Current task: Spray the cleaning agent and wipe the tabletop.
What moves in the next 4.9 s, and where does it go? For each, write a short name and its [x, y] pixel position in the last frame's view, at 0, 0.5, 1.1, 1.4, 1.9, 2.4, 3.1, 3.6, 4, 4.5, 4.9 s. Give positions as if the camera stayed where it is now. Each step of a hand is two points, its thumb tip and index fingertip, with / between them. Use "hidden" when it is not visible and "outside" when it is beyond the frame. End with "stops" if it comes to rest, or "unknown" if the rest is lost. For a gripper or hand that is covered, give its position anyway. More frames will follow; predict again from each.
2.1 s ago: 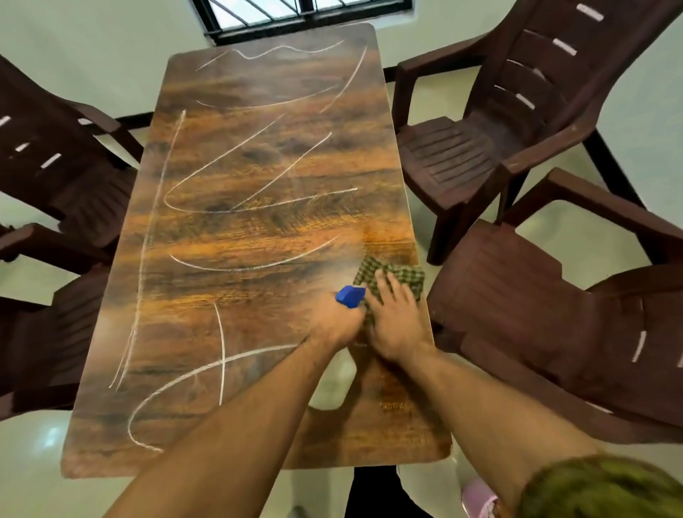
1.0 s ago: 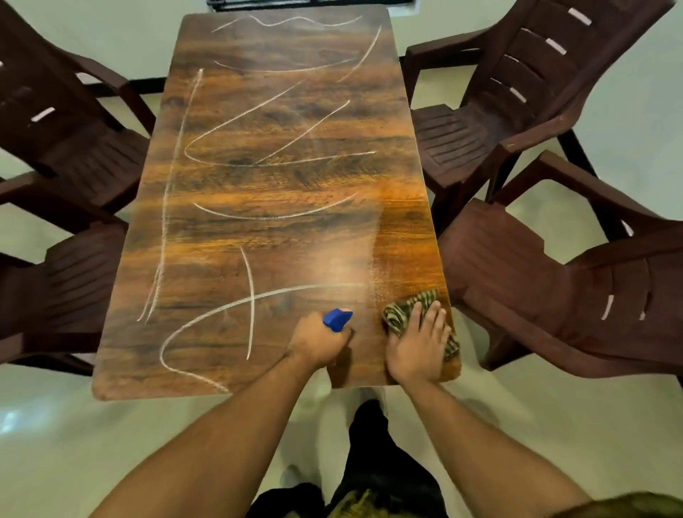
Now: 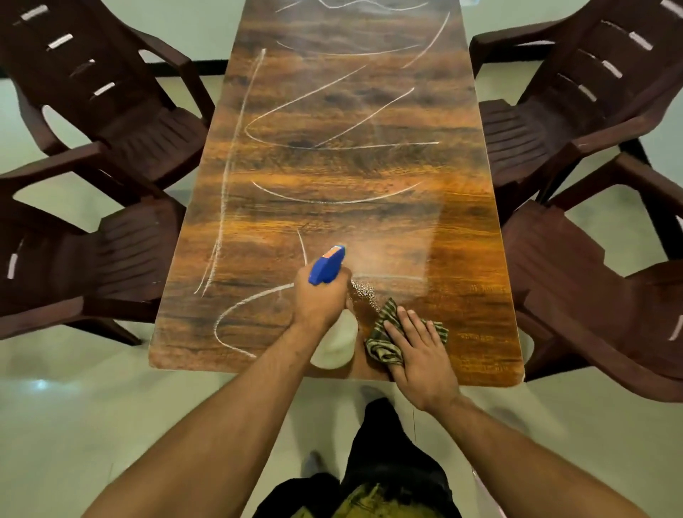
white spray bottle with blue nozzle: [332, 313] [339, 324] [304, 335] [268, 352] [230, 369] [205, 346] [162, 351] [115, 368] [107, 337] [132, 239] [148, 221]
green checked cloth: [400, 335] [407, 319] [342, 300] [420, 322] [346, 337] [255, 327] [218, 349] [220, 331] [237, 313] [184, 262] [216, 259]
left hand: [348, 274]/[338, 290] [356, 289]/[349, 293] [327, 302]/[319, 313] [298, 321]/[290, 326] [265, 335]/[250, 341] [230, 308]/[225, 318] [191, 307]/[180, 320] [151, 334]/[127, 342] [149, 311]/[128, 317] [170, 222]/[152, 228] [184, 210]/[171, 211]
right hand: [393, 360]/[391, 320] [399, 342]/[397, 306] [323, 332]/[318, 302] [390, 326]/[419, 300] [330, 355]/[344, 318] [230, 362]/[230, 337] [216, 383]/[200, 355] [188, 335]/[224, 307] [210, 317]/[244, 292] [151, 280]/[165, 258] [188, 262]/[223, 244]

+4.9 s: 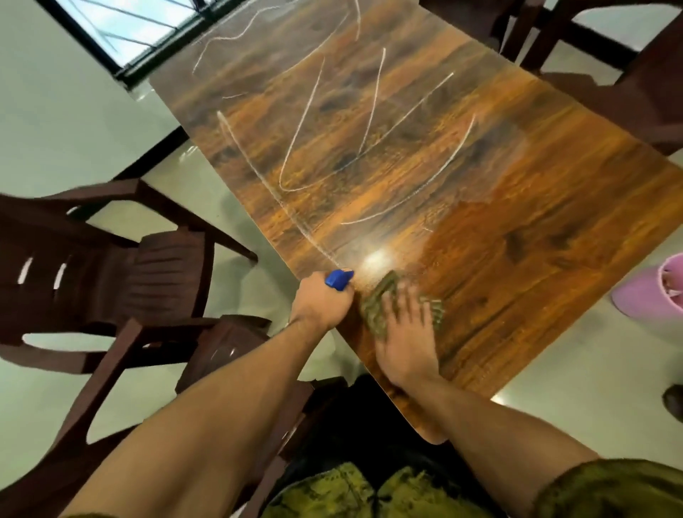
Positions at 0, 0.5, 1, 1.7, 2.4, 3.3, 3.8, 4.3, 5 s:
white spray bottle with blue nozzle: [328, 323] [344, 246] [315, 218] [360, 186] [435, 123] [426, 68] [389, 82] [325, 123] [265, 175]
green checked cloth: [398, 307] [410, 241] [342, 278] [456, 229] [468, 145] [525, 73] [500, 116] [439, 182] [295, 214]
left hand: [350, 284]/[339, 296] [383, 221]/[371, 229] [355, 209]/[341, 210] [406, 179]/[396, 175] [485, 109]/[469, 109] [471, 37]/[457, 42] [436, 62]/[418, 66] [372, 107]/[359, 114] [308, 170]/[296, 172]
right hand: [377, 330]/[387, 290] [386, 251]/[404, 222] [334, 299]/[338, 260] [427, 213]/[469, 212] [446, 155]/[453, 131] [499, 59]/[530, 52] [475, 104]/[512, 99] [426, 163]/[461, 167] [273, 223]/[291, 196]

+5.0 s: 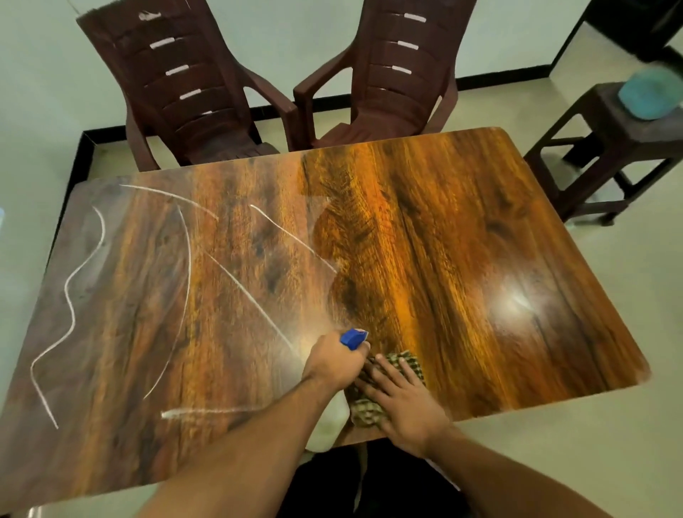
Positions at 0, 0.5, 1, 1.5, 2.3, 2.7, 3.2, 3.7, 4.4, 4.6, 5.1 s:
white spray bottle with blue nozzle: [335, 394] [342, 464] [284, 464] [237, 420] [249, 290] [254, 223] [243, 211] [221, 252] [195, 422] [186, 470] outside
green checked cloth: [384, 388] [453, 373] [404, 341] [360, 338] [292, 286] [310, 194] [308, 154] [312, 206] [265, 371] [261, 430] [313, 402]
left hand: [366, 342]/[355, 356] [373, 416]/[358, 434] [311, 403]/[301, 416] [273, 366]/[256, 381] [279, 254]/[269, 263] [274, 188]/[266, 195] [260, 175]/[254, 182] [242, 212]/[234, 223] [236, 372]/[220, 387] [229, 418]/[220, 431] [210, 463]/[198, 473]
right hand: [378, 421]/[359, 380] [417, 379]/[441, 347] [376, 363]/[386, 325] [336, 357]/[349, 322] [264, 307]/[264, 281] [285, 204]/[294, 186] [285, 160]/[296, 142] [286, 215]/[303, 197] [234, 412]/[238, 374] [254, 470]/[237, 430] [284, 418]/[302, 377]

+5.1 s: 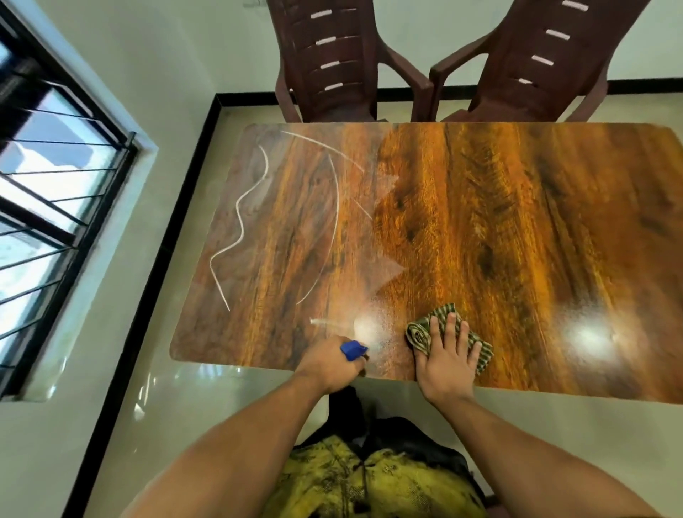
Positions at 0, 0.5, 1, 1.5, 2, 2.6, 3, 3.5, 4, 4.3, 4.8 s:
white spray bottle with blue nozzle: [329, 393] [287, 324] [201, 325] [175, 320] [143, 304] [133, 304] [146, 303] [138, 263] [154, 235] [189, 219] [279, 211]
green checked cloth: [448, 339] [423, 298] [278, 334] [231, 339] [193, 325] [183, 336] [281, 320] [240, 269] [226, 247] [257, 252] [357, 279]
left hand: [365, 359]/[352, 365] [326, 298]/[313, 298] [240, 313]/[231, 314] [215, 308]/[207, 309] [184, 285]/[171, 290] [174, 280]/[160, 287] [187, 284]/[171, 286] [179, 249]/[163, 250] [188, 230]/[189, 231] [218, 220]/[212, 221] [312, 223]/[302, 213]
right hand: [419, 346]/[438, 316] [393, 287]/[420, 275] [264, 348]/[273, 320] [208, 356]/[223, 324] [164, 343]/[179, 316] [163, 358]/[169, 331] [255, 305]/[291, 304] [224, 272]/[251, 261] [206, 250]/[233, 242] [239, 241]/[266, 240] [348, 254]/[373, 267]

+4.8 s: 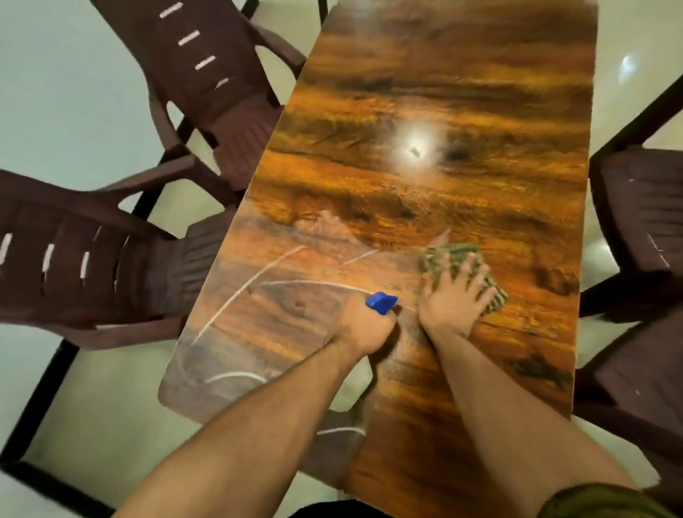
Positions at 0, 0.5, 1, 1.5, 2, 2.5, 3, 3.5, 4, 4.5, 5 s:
white spray bottle with blue nozzle: [361, 355] [331, 301] [254, 286] [192, 271] [190, 274] [226, 321] [256, 414] [224, 454] [172, 438] [152, 381] [141, 363]
green checked cloth: [462, 277] [431, 228] [376, 225] [323, 218] [274, 232] [378, 304] [427, 439] [341, 447] [254, 409] [208, 382] [204, 333]
left hand: [387, 313]/[377, 321] [363, 264]/[352, 267] [284, 253]/[279, 257] [209, 236]/[214, 242] [210, 242]/[215, 250] [255, 295]/[248, 296] [289, 392]/[286, 396] [265, 433]/[249, 435] [206, 403]/[201, 406] [176, 353]/[184, 352] [173, 330]/[171, 336]
right hand: [427, 281]/[445, 258] [399, 237]/[417, 214] [341, 225]/[367, 209] [296, 217]/[325, 205] [260, 247]/[275, 223] [354, 304]/[384, 289] [391, 434]/[428, 418] [327, 474]/[334, 426] [251, 432]/[249, 391] [195, 407]/[198, 372] [180, 359]/[193, 329]

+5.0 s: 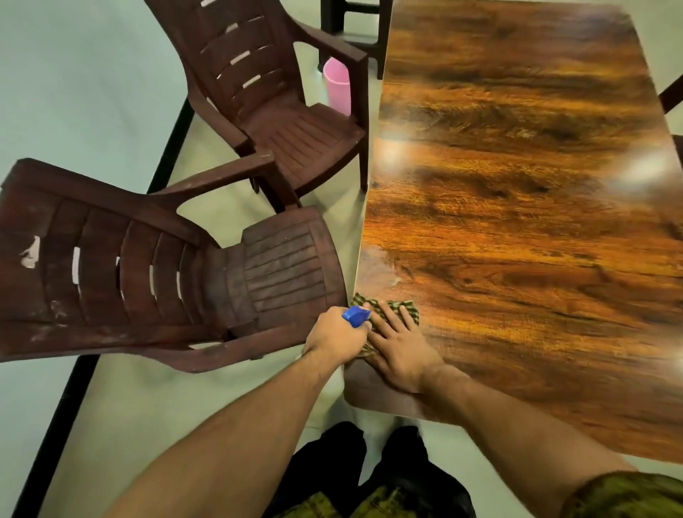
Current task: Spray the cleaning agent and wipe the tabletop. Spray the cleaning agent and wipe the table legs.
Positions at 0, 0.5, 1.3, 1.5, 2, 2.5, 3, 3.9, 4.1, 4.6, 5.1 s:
white spray bottle with blue nozzle: [337, 363] [313, 354] [350, 417] [396, 436] [501, 482] [485, 489] [355, 486] [369, 391] [371, 375] [378, 342] [386, 321]
green checked cloth: [383, 324] [359, 281] [394, 409] [490, 419] [564, 449] [583, 431] [399, 419] [396, 373] [399, 366] [404, 331] [405, 313]
left hand: [367, 323]/[361, 329] [341, 321]/[342, 322] [386, 377]/[381, 376] [438, 397]/[420, 406] [539, 443]/[532, 458] [512, 447]/[504, 458] [376, 444]/[371, 457] [380, 378]/[376, 381] [382, 365]/[380, 366] [390, 333]/[387, 332] [400, 309]/[397, 314]
right hand: [369, 354]/[361, 324] [342, 304]/[335, 279] [404, 427]/[373, 391] [508, 444]/[481, 399] [576, 481]/[545, 420] [577, 455]/[581, 404] [406, 449]/[382, 409] [410, 384]/[399, 375] [407, 371]/[394, 371] [408, 326]/[404, 331] [404, 313]/[399, 310]

